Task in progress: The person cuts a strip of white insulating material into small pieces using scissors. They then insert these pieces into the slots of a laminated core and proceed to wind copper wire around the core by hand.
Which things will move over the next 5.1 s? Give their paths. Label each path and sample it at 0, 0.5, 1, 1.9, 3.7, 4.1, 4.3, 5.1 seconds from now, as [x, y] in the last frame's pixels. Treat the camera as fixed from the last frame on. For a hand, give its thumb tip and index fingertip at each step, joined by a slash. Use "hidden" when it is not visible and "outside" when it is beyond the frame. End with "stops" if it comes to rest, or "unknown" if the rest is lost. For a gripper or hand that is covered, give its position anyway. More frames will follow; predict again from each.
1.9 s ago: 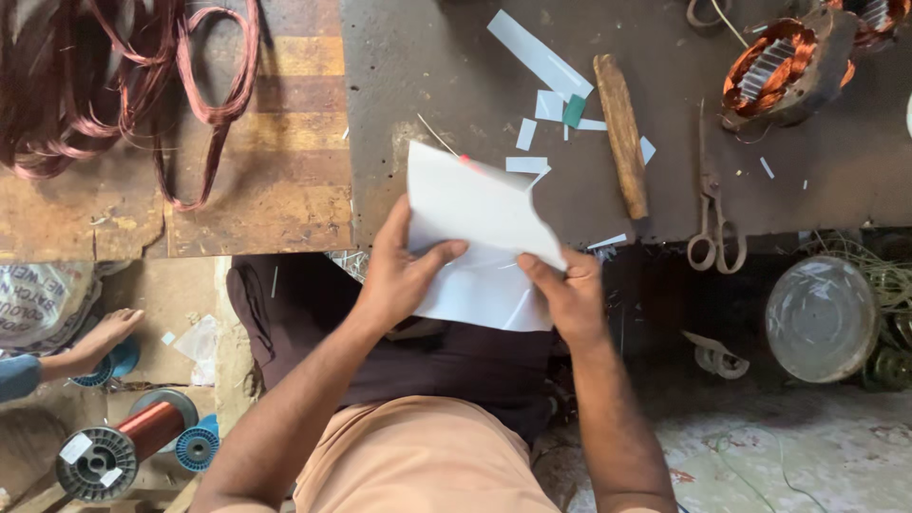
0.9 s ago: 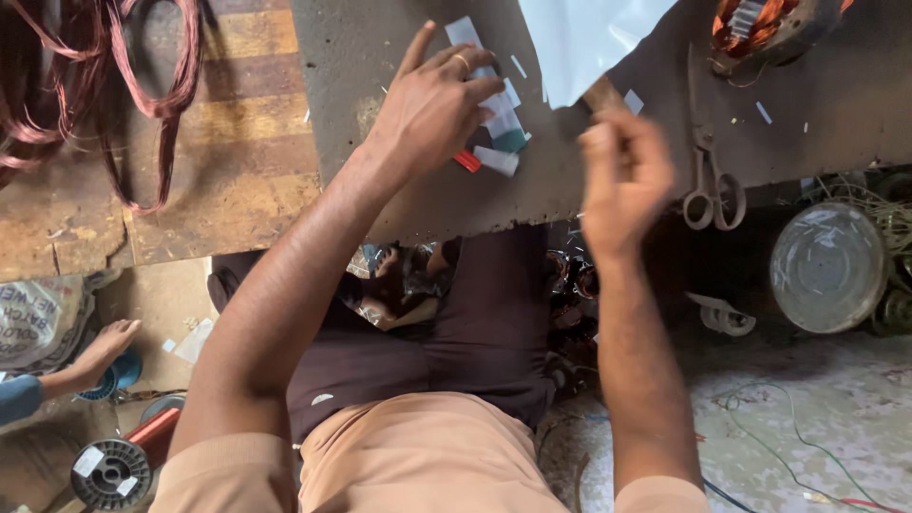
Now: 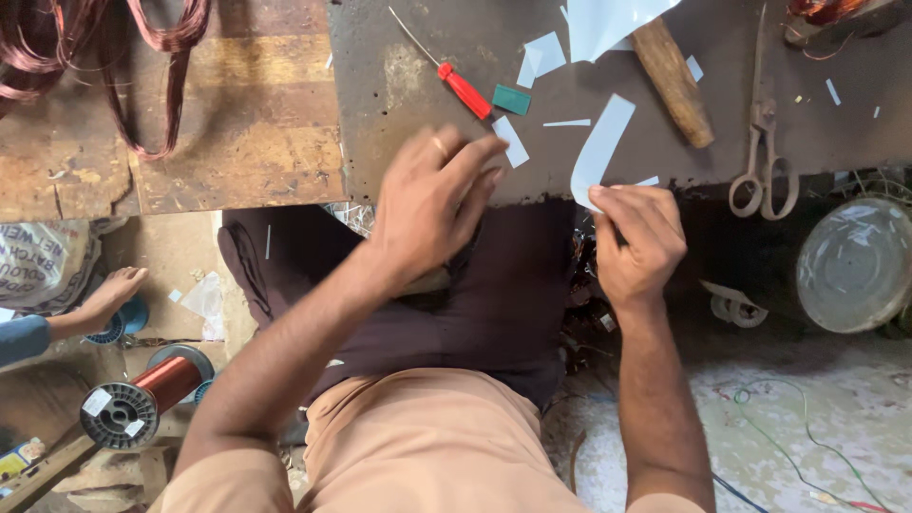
long white insulating strip: [601, 145] [429, 145] [433, 124] [446, 119] hidden outside outside outside
large metal scissors: [761, 128] [761, 128] [761, 128] [759, 154] [586, 90] [512, 124] [620, 101] [667, 70]
laminated core with dark copper windings: hidden hidden hidden hidden outside [372, 68] [388, 70] [388, 122]
left hand: [494, 178]/[497, 145] [442, 194]/[442, 148] [445, 167]/[446, 124] [458, 182]/[454, 119] outside [394, 105]/outside [409, 108]/outside [371, 110]/[359, 59]
right hand: [599, 205]/[597, 185] [586, 218]/[582, 205] [642, 150]/[643, 136] [710, 209]/[748, 192] [545, 137]/[559, 114] [556, 162]/[543, 115] [576, 139]/[599, 104] [587, 121]/[620, 86]

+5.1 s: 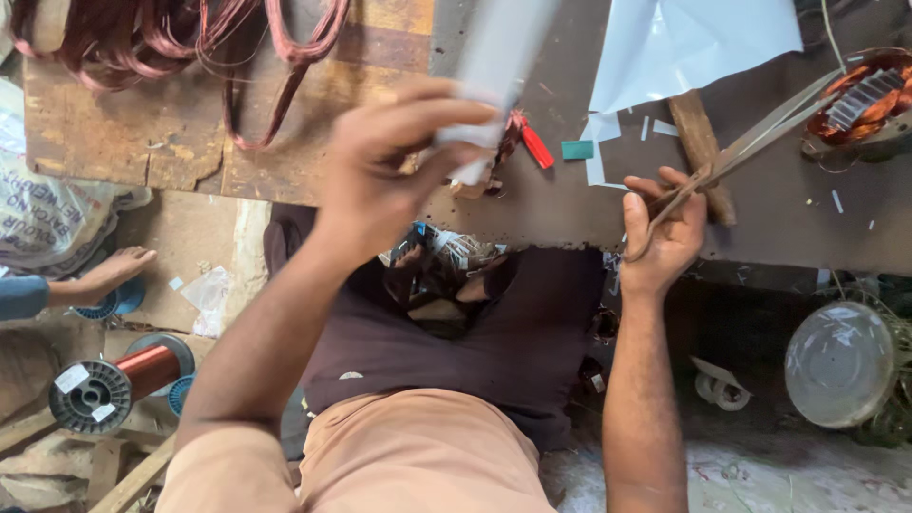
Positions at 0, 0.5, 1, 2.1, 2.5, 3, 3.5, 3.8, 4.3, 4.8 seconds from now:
long white insulating strip: [499, 71] [522, 75] [527, 84] [528, 89] [565, 88] [584, 103] [581, 106] [581, 106] [578, 109] [580, 116]
large metal scissors: [712, 171] [710, 178] [714, 185] [713, 189] [669, 253] [552, 263] stops
left hand: [474, 156]/[485, 115] [515, 126]/[522, 75] [515, 129]/[526, 88] [518, 126]/[533, 85] [551, 174]/[565, 97] [567, 207]/[596, 119] [563, 209]/[590, 123] [563, 210]/[590, 124] [559, 209]/[587, 124] [554, 219]/[588, 135]
right hand: [632, 199]/[665, 175] [634, 202]/[666, 180] [635, 208]/[668, 187] [639, 209]/[669, 188] [574, 284]/[583, 281] [492, 329]/[512, 305] [491, 323]/[514, 305] [492, 323]/[513, 307] [493, 324]/[513, 308] [496, 319]/[519, 303]

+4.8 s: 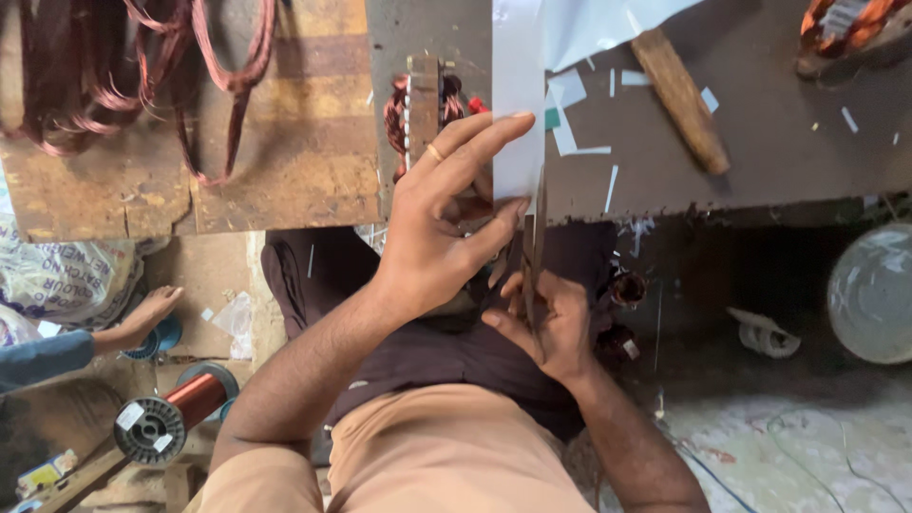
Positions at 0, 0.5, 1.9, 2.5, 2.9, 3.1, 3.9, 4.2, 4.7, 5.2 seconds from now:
long white insulating strip: [519, 97] [533, 116] [558, 170] [478, 204] [499, 253] [508, 307] [565, 119] [563, 121] stops
large metal scissors: [534, 249] [540, 250] [572, 241] [558, 259] [663, 253] [652, 231] [553, 278] [549, 278] stops
left hand: [516, 210]/[527, 118] [526, 225]/[538, 135] [546, 268]/[534, 142] [544, 202]/[549, 177] [565, 258]/[578, 247] [543, 305]/[577, 278] [558, 209]/[573, 136] [555, 209]/[574, 137] [554, 212]/[574, 138] [559, 218]/[576, 142]
right hand: [486, 316]/[508, 295] [488, 308]/[508, 290] [507, 293]/[536, 293] [507, 308]/[517, 300] [571, 275]/[591, 250] [589, 283]/[593, 252] [501, 338]/[517, 313] [498, 334]/[517, 314] [501, 328]/[520, 317] [502, 337]/[518, 315]

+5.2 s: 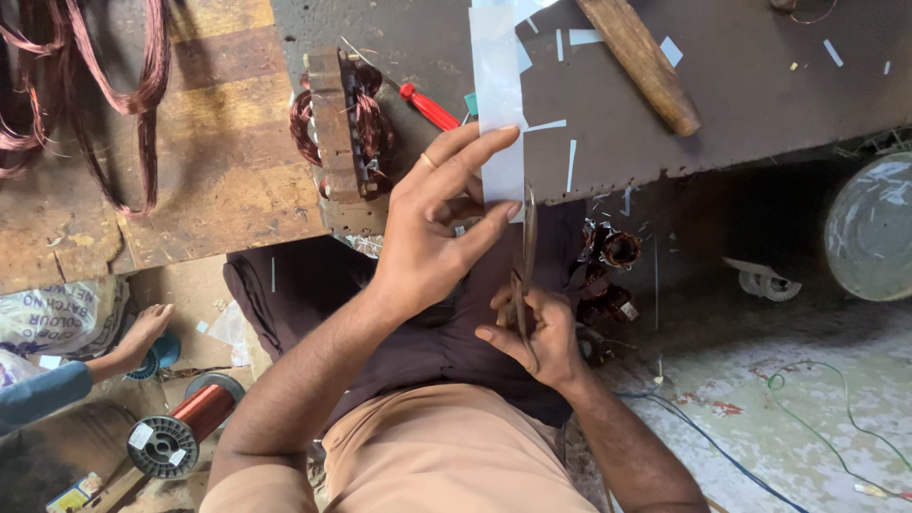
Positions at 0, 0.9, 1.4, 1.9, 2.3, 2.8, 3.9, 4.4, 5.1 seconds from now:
long white insulating strip: [499, 114] [500, 122] [484, 152] [534, 212] [504, 142] [435, 176] [443, 163] [444, 158] [457, 155]
large metal scissors: [523, 271] [522, 271] [551, 248] [675, 242] [634, 231] [505, 238] [499, 224] stops
red-handled screwdriver: [429, 108] [429, 108] [429, 108] [435, 99] [430, 90] stops
small green rectangular piece: [470, 104] [470, 104] [470, 104] [470, 104] [516, 21] stops
short white insulating strip: [511, 112] [511, 112] [511, 112] [511, 112] [539, 53] stops
left hand: [511, 214]/[513, 130] [507, 221]/[511, 137] [500, 247]/[447, 152] [519, 200]/[520, 147] [527, 126]/[546, 93] [479, 154]/[492, 133] [479, 149]/[492, 123] [490, 154]/[492, 130] [477, 147]/[493, 125]
right hand: [481, 334]/[497, 307] [483, 334]/[495, 305] [497, 297]/[509, 288] [589, 216]/[618, 197] [551, 254]/[562, 245] [470, 295]/[479, 277] [461, 285]/[473, 256] [459, 278]/[476, 275] [458, 280]/[473, 270]

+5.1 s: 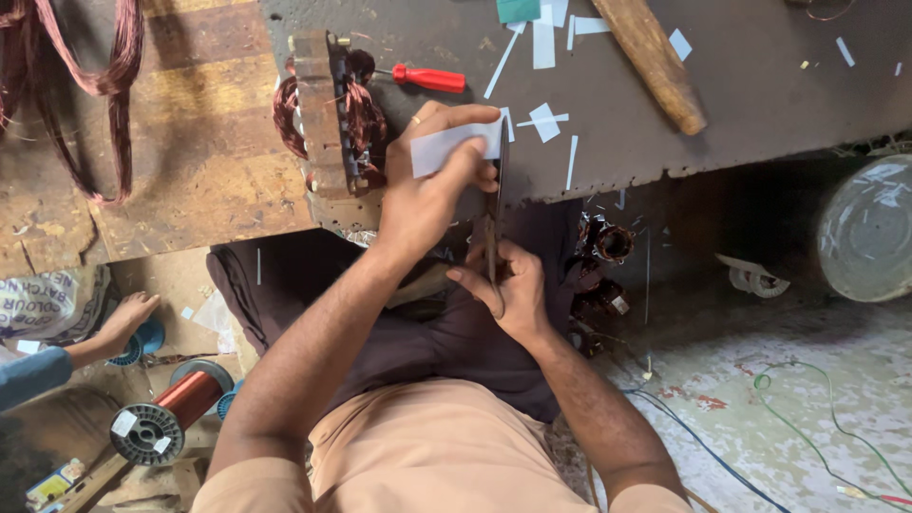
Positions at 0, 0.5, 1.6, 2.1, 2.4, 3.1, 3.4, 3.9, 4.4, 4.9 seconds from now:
long white insulating strip: [456, 147] [467, 143] [493, 145] [494, 142] [500, 141] [495, 145] [503, 144] [502, 147] [499, 129] hidden
large metal scissors: [493, 221] [494, 218] [492, 224] [497, 223] [499, 222] [506, 222] [506, 226] [498, 224] [512, 218] [526, 228]
left hand: [477, 139]/[494, 117] [493, 143]/[497, 118] [492, 147]/[496, 122] [483, 140]/[496, 115] [490, 145]/[494, 117] [488, 142]/[507, 119] [499, 155]/[501, 121] [498, 153]/[505, 127] [493, 143]/[505, 107] [481, 240]/[491, 203]
right hand: [453, 274]/[469, 265] [453, 271]/[473, 270] [449, 274]/[470, 251] [451, 276]/[465, 251] [454, 275]/[467, 249] [458, 277]/[469, 254] [457, 276]/[469, 254] [451, 275]/[467, 249] [461, 269]/[475, 258] [477, 267]/[485, 252]

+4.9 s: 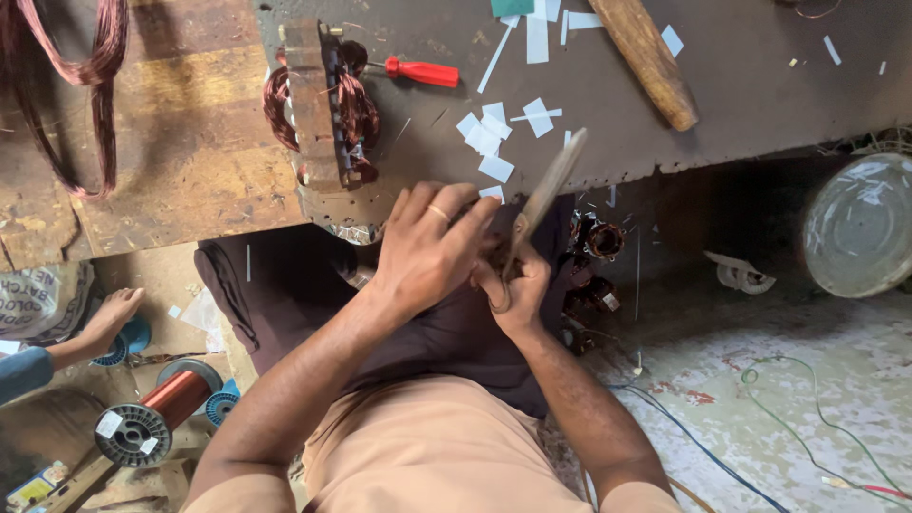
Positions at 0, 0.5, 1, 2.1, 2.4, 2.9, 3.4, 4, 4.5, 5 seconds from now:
large metal scissors: [524, 225] [579, 194] [539, 178] [670, 139] [742, 166] [524, 245] [516, 233] [525, 231] [530, 237] [526, 238]
short white insulating strip: [537, 38] [537, 38] [537, 38] [555, 155] [560, 184] [516, 163] [515, 164] hidden hidden hidden
left hand: [480, 237]/[491, 199] [474, 189]/[497, 149] [494, 182]/[498, 153] [578, 119]/[549, 34] [537, 229]/[552, 203] [510, 162]/[517, 143] [514, 164]/[520, 146] [489, 133]/[500, 87] [488, 224]/[456, 150] [505, 221]/[481, 143]
right hand: [474, 264]/[482, 249] [533, 200]/[554, 178] [555, 202]/[555, 165] [602, 157]/[626, 135] [642, 160]/[669, 141] [475, 302]/[493, 283] [464, 284]/[488, 268] [478, 276]/[491, 273] stops

